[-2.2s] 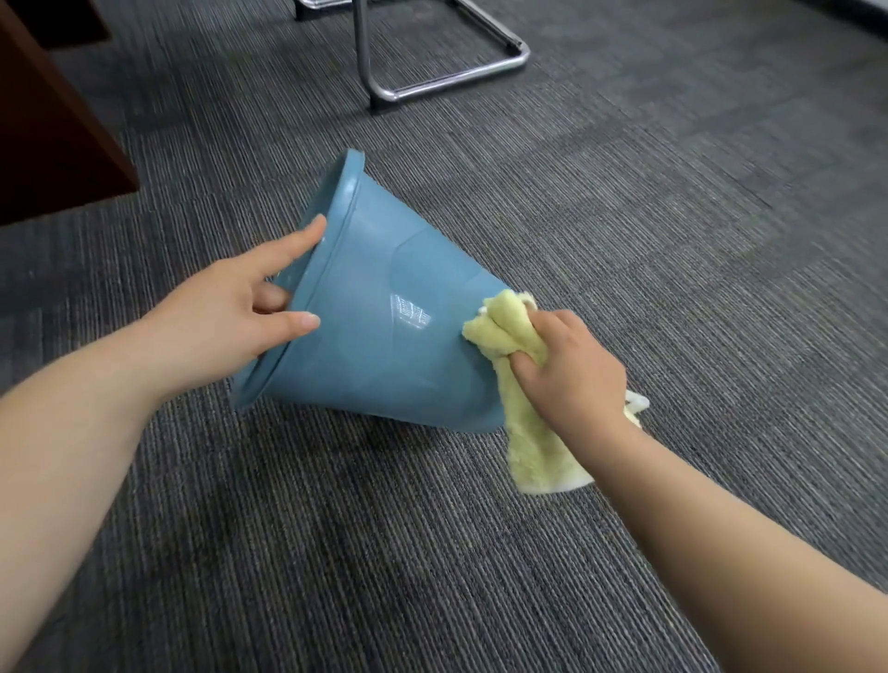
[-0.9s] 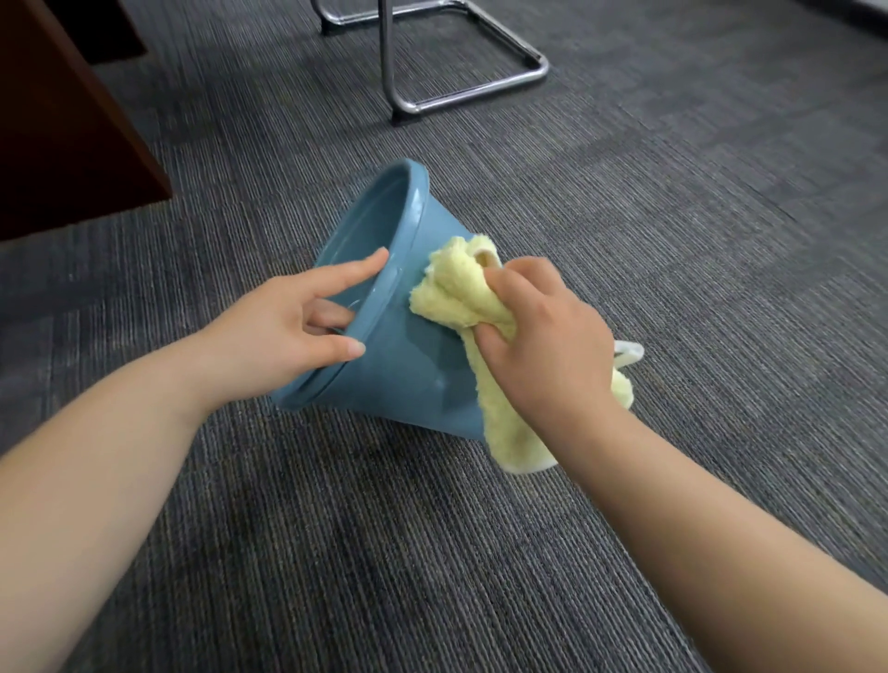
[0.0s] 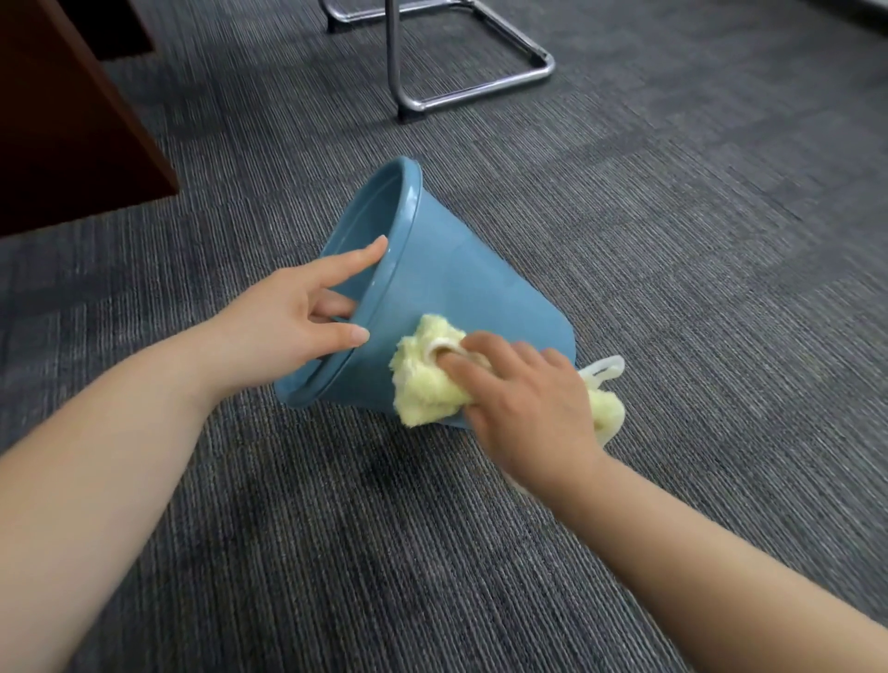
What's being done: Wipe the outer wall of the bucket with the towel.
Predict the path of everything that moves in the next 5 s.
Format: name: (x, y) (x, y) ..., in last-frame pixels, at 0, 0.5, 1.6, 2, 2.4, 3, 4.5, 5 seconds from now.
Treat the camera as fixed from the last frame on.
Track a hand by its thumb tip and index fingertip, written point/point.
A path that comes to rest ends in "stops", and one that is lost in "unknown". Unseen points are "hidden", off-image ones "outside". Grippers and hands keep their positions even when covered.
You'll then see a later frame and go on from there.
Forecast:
blue plastic bucket: (420, 296) (427, 296) (413, 313) (410, 316) (399, 337) (419, 329) stops
yellow towel: (465, 383) (487, 409) (553, 411) (542, 408) (554, 399) (552, 404) (483, 390) (537, 404)
left hand: (372, 327)/(395, 233) (383, 324)/(406, 229) (352, 282)/(340, 226) (349, 367)/(328, 223) (330, 300)/(341, 273) (360, 273)/(361, 245) (359, 284)/(352, 233) (353, 282)/(339, 235)
right hand: (468, 410)/(448, 365) (485, 447)/(468, 394) (539, 368)/(543, 341) (524, 368)/(530, 337) (541, 358)/(547, 326) (534, 363)/(536, 327) (475, 402)/(466, 350) (520, 369)/(522, 326)

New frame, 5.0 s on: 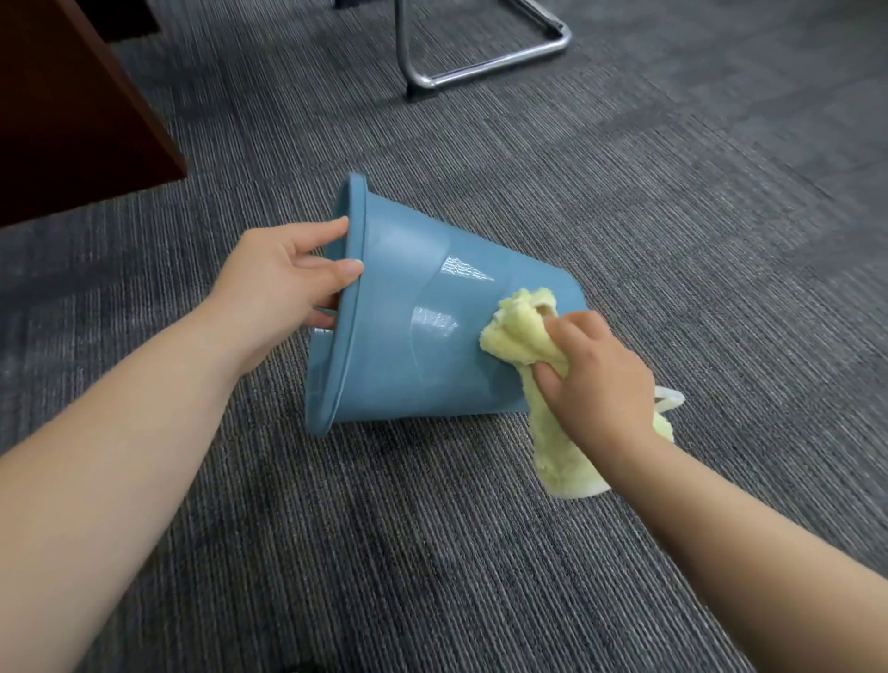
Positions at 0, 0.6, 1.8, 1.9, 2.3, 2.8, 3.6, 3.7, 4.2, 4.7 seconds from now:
blue plastic bucket: (430, 314) (433, 314) (436, 307) (438, 309) (446, 348) (447, 349) (452, 347) (454, 346) (445, 347) (445, 338)
yellow towel: (548, 389) (581, 398) (587, 404) (590, 399) (612, 399) (544, 403) (616, 426) (598, 422) (598, 412) (606, 411)
left hand: (359, 262)/(345, 213) (344, 250)/(337, 223) (358, 326)/(328, 209) (362, 321)/(332, 211) (357, 288)/(338, 239) (362, 285)/(338, 252) (375, 269)/(352, 238) (382, 263)/(356, 233) (373, 263)/(350, 239) (368, 271)/(352, 217)
right hand: (531, 352)/(534, 308) (569, 359)/(575, 325) (580, 363)/(579, 340) (586, 358)/(586, 339) (605, 356)/(606, 338) (527, 356)/(527, 316) (607, 380)/(611, 355) (588, 375)/(591, 348) (593, 370)/(599, 344) (599, 375)/(607, 340)

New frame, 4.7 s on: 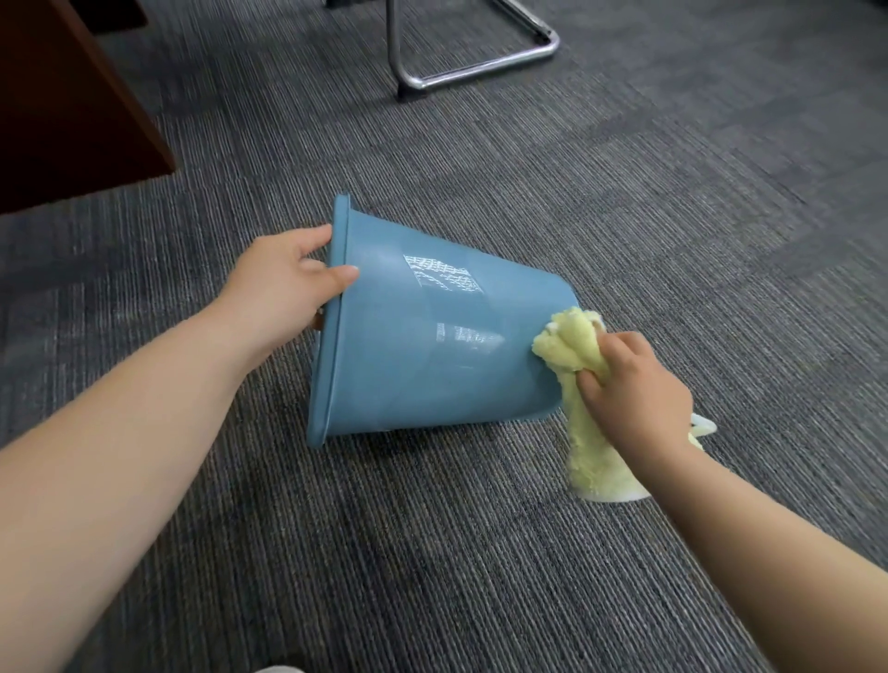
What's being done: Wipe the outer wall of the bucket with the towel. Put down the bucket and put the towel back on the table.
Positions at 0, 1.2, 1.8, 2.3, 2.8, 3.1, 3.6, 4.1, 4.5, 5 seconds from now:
blue plastic bucket: (434, 329) (398, 248) (393, 268) stops
yellow towel: (590, 402) (626, 376) (614, 342) (625, 119) hidden hidden hidden hidden hidden hidden
left hand: (359, 262)/(343, 210) (420, 312)/(441, 273) (505, 274)/(537, 258) outside/(630, 1) unknown
right hand: (583, 367)/(591, 334) (617, 331)/(630, 322) (616, 307)/(629, 286) (598, 82)/(633, 38) unknown

